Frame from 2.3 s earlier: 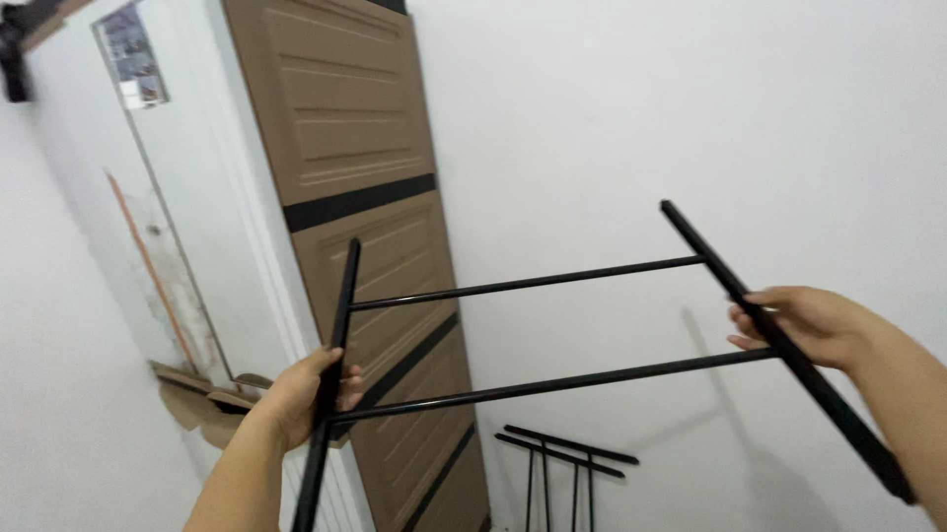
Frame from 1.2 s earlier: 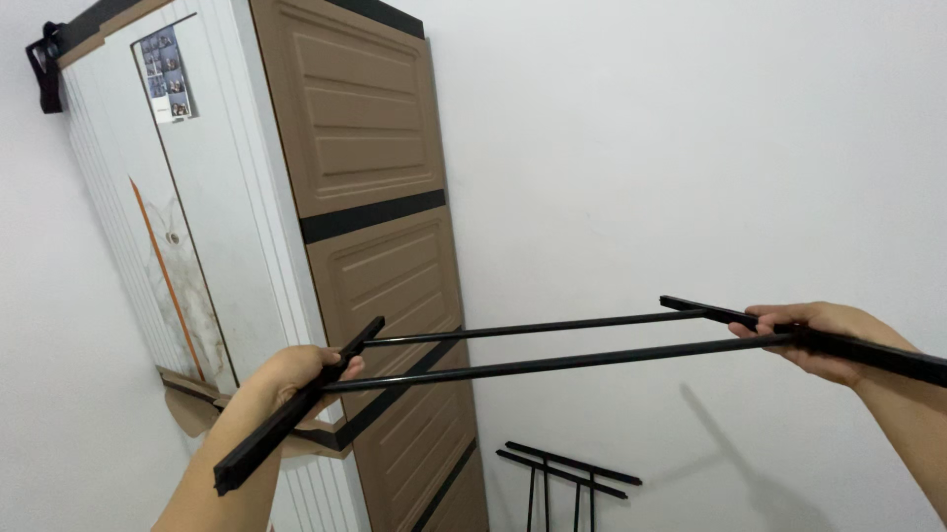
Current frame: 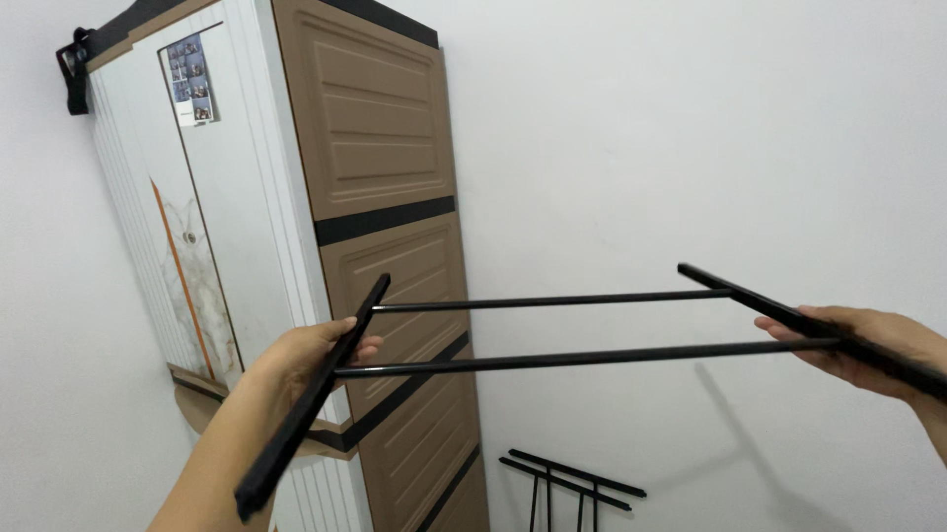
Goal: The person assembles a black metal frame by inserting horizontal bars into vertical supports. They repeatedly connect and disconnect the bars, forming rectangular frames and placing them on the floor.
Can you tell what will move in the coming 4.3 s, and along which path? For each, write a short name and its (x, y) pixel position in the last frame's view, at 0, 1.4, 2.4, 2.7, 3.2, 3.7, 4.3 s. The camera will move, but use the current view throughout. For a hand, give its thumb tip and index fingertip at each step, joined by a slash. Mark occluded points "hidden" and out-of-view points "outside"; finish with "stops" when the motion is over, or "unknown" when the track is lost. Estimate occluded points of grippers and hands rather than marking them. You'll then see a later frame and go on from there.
black metal frame with two crossbars: (565, 330) (559, 316) (556, 317) (569, 319) (553, 376) (520, 400) (482, 468)
left hand: (345, 322)/(366, 343) (322, 307)/(345, 318) (318, 317)/(328, 328) (318, 329)/(321, 321) (315, 343)/(302, 333) (305, 329)/(294, 320) (313, 370)/(322, 380)
right hand: (809, 310)/(779, 329) (820, 289)/(806, 305) (819, 283)/(793, 286) (802, 294)/(797, 278) (781, 310)/(788, 285) (728, 354)/(755, 328) (654, 444)/(705, 423)

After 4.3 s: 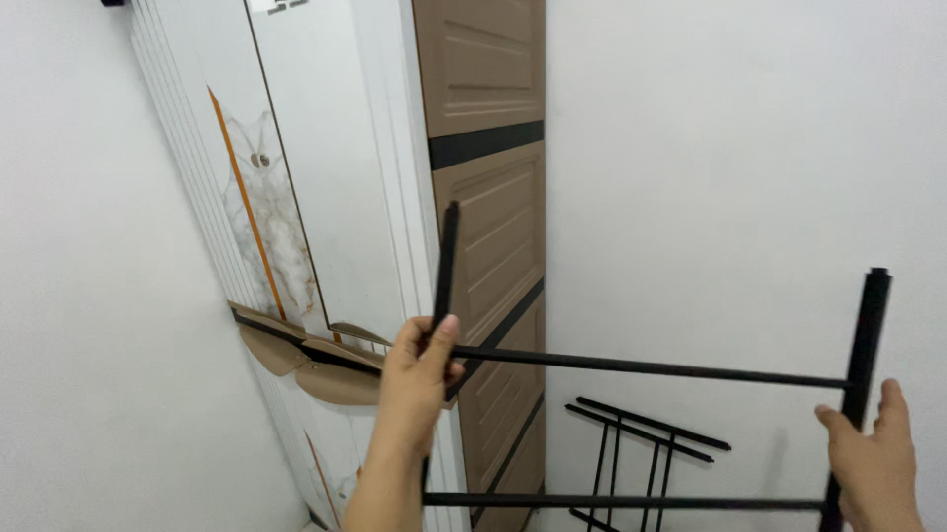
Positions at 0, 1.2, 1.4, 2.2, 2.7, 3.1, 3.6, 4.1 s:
black metal frame with two crossbars: (639, 436) (603, 494) (596, 479) (618, 489) (604, 506) (588, 504) (592, 495) (600, 469)
left hand: (453, 319)/(455, 331) (617, 394)/(610, 373) (599, 388)/(592, 371) (580, 498)/(567, 497) outside/(584, 528) outside outside (606, 475)/(582, 459)
right hand: (824, 414)/(896, 393) (638, 492)/(638, 457) (628, 466)/(627, 439) (632, 455)/(635, 449) (614, 474)/(611, 464) (605, 478)/(605, 470) (616, 477)/(609, 443) (630, 467)/(622, 428)

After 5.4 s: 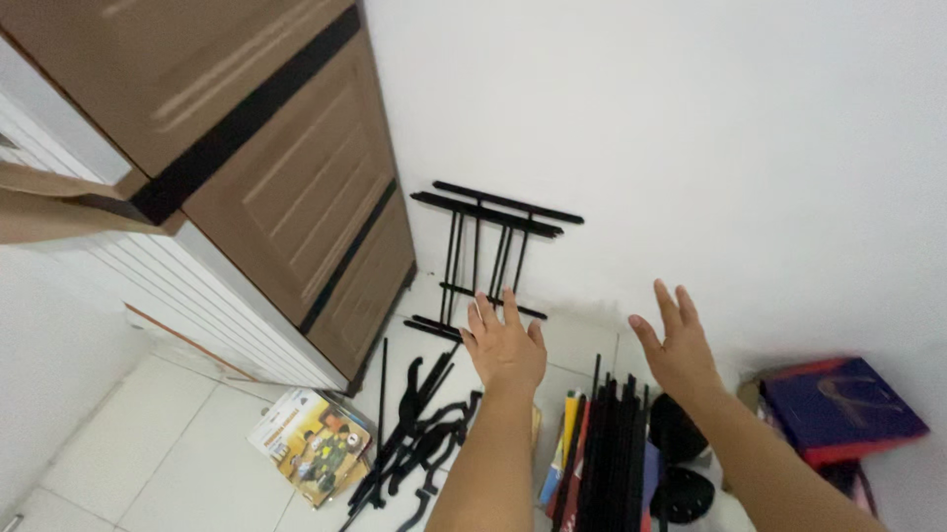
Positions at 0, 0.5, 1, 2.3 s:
black rod and support bar pair: hidden hidden (652, 495) (677, 470)
left hand: (534, 325)/(502, 288) (533, 428)/(514, 393) (561, 501)/(552, 483) (584, 492)/(568, 484)
right hand: (632, 321)/(661, 281) (671, 433)/(695, 391) (648, 509)/(664, 474) (670, 509)/(678, 512)

